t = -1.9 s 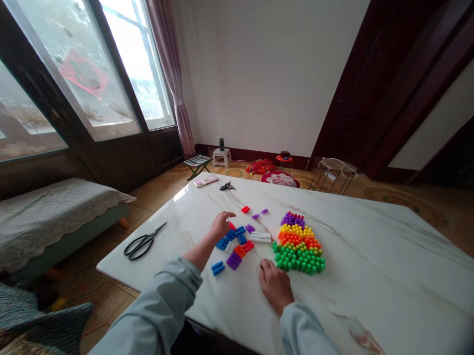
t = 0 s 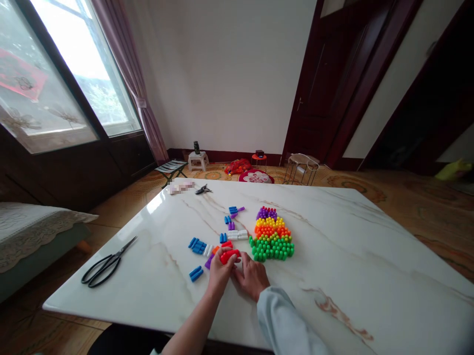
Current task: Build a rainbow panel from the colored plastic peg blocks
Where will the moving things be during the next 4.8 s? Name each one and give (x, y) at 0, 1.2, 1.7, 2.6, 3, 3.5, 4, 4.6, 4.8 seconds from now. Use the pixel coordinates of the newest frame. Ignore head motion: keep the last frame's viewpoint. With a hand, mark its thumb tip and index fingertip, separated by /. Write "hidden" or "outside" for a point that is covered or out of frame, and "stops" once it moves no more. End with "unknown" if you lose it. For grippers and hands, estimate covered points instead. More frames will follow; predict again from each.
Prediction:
red peg block: (233, 253) (296, 256) stops
red peg block: (226, 257) (232, 261) (234, 263) (245, 264) (291, 266) (286, 260) stops
left hand: (236, 252)/(232, 249) (240, 256)/(241, 258) (243, 260)/(242, 258) (246, 270)/(246, 253) (246, 268)/(246, 253) (244, 266)/(244, 253) (243, 266)/(244, 253) (233, 260)/(237, 249) (229, 252)/(232, 242)
right hand: (235, 267)/(238, 253) (301, 257)/(295, 254) (300, 257)/(295, 248) (252, 262)/(248, 257) (299, 266)/(293, 260) (292, 276)/(285, 270) (290, 273)/(284, 263) (256, 274)/(252, 270) (255, 275)/(252, 269)

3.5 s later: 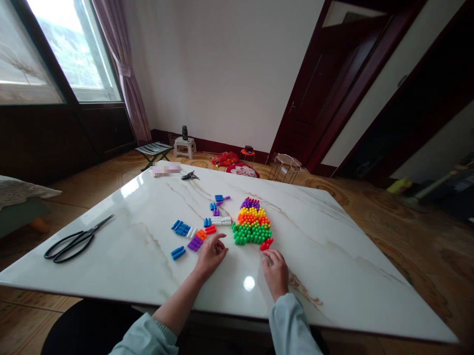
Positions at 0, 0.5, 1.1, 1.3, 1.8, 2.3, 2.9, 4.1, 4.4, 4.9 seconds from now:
red peg block: (210, 230) (210, 230) (210, 230) (214, 234) (223, 245) (235, 253) (256, 249) (257, 242) stops
left hand: (225, 249)/(226, 237) (225, 249)/(226, 237) (216, 243)/(221, 234) (212, 236)/(216, 227) (227, 244)/(224, 244) (235, 256)/(234, 258) (234, 252)/(234, 252) (241, 263)/(247, 249) (242, 264)/(247, 249) (229, 261)/(237, 258)
right hand: (267, 258)/(262, 254) (265, 256)/(262, 248) (235, 256)/(232, 252) (235, 257)/(232, 252) (233, 256)/(235, 242) (238, 257)/(235, 249) (257, 249)/(256, 247) (250, 257)/(251, 246) (249, 259)/(251, 245) (243, 259)/(240, 253)

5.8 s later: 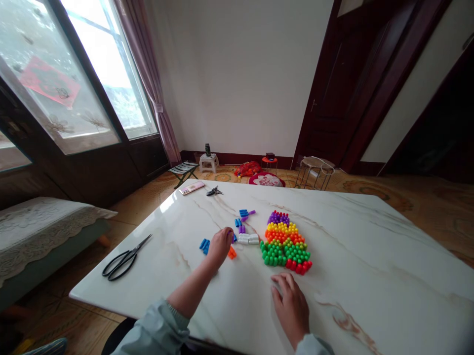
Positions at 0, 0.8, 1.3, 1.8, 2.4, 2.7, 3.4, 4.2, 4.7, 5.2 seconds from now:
wide purple peg block: hidden hidden hidden hidden (251, 244) (257, 274) (252, 266) (244, 263) (254, 270) (255, 271)
single purple peg: (252, 212) (252, 212) (252, 212) (255, 211) hidden hidden (266, 265) (268, 271) (275, 285) (298, 287)
left hand: (231, 233)/(234, 234) (244, 226)/(244, 221) (245, 223)/(246, 220) (253, 213)/(254, 212) (256, 245)/(254, 241) (260, 280)/(263, 272) (255, 274)/(244, 247) (251, 296)/(247, 265) (255, 273)/(258, 264) (252, 268)/(254, 270)
right hand: (276, 286)/(272, 279) (275, 287)/(270, 281) (275, 287)/(271, 284) (277, 290)/(271, 285) (278, 288)/(271, 283) (277, 278)/(274, 268) (273, 300)/(267, 299) (267, 294)/(264, 269) (277, 289)/(274, 284) (300, 284)/(301, 286)

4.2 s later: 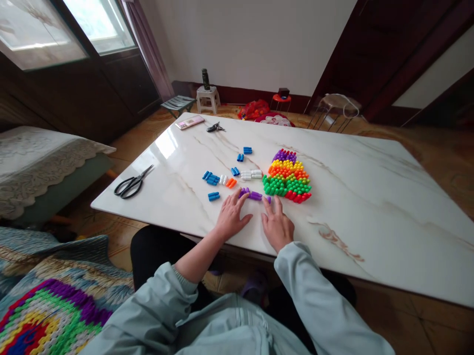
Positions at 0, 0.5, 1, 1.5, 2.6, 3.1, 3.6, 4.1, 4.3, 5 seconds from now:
wide purple peg block: (245, 192) (255, 198) (255, 199) (259, 202) hidden hidden hidden (244, 200) (245, 203) (317, 162)
small purple peg block: (256, 196) hidden hidden hidden (312, 158) (298, 158) stops
single purple peg: (268, 199) (273, 209) (294, 211) (330, 202) stops
left hand: (250, 216)/(249, 194) (255, 201)/(258, 195) (253, 196)/(254, 199) (257, 200)/(259, 201) (250, 191)/(256, 192) (250, 191)/(256, 191) (249, 186)/(253, 186) (239, 181)/(244, 181) (239, 181)/(245, 182) (245, 184)/(249, 186)
right hand: (264, 215)/(264, 198) (274, 212)/(272, 209) (296, 209)/(295, 212) (292, 211)/(295, 204) (315, 160)/(313, 161) (299, 159)/(299, 163) (286, 170)/(282, 169) (246, 204)/(241, 194) (246, 206)/(244, 202) (319, 162)/(317, 162)

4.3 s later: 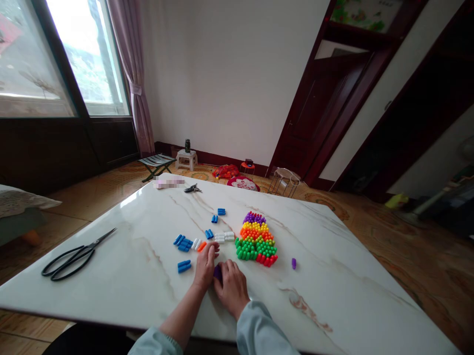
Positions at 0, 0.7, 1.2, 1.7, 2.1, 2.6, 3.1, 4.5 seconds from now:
wide purple peg block: (218, 271) (278, 225) (269, 224) (266, 223) stops
wide blue peg block: (183, 244) (183, 244) (183, 244) (183, 244) (183, 244) (183, 244) (184, 241) (228, 269)
left hand: (213, 246)/(219, 246) (219, 248)/(222, 250) (221, 250)/(223, 251) (222, 250)/(224, 251) (222, 249)/(224, 251) (215, 258)/(222, 255) (196, 259)/(192, 240) (234, 279)/(234, 256)
right hand: (219, 275)/(217, 269) (279, 225)/(278, 224) (273, 227)/(267, 223) (272, 228)/(266, 220) (254, 243)/(252, 238) (233, 273)/(227, 271) (232, 274)/(226, 270) (231, 276)/(232, 261)

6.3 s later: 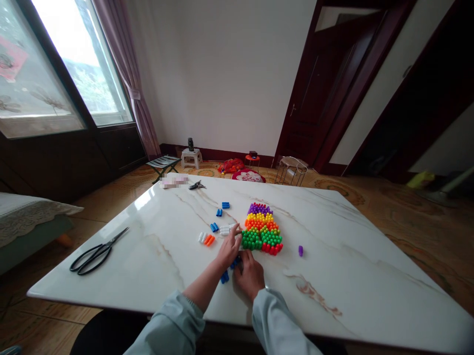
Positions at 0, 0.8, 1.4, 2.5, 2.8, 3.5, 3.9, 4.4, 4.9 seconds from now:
small blue peg block: (224, 277) (224, 277) (237, 248) (252, 252) stops
wide blue peg block: (236, 262) (229, 260) (228, 262) (228, 263) (229, 265) (266, 265) (272, 258) (263, 254) (262, 254)
left hand: (240, 236)/(240, 225) (222, 278)/(229, 251) (219, 270)/(228, 254) (220, 269)/(230, 255) (222, 269)/(230, 257) (226, 269)/(230, 265) stops
right hand: (240, 267)/(237, 258) (237, 260)/(238, 248) (238, 250)/(236, 248) (256, 255)/(256, 249) (230, 269)/(226, 254) (270, 257)/(266, 264) (272, 260)/(270, 255) (268, 256)/(267, 250) (269, 252)/(265, 249)

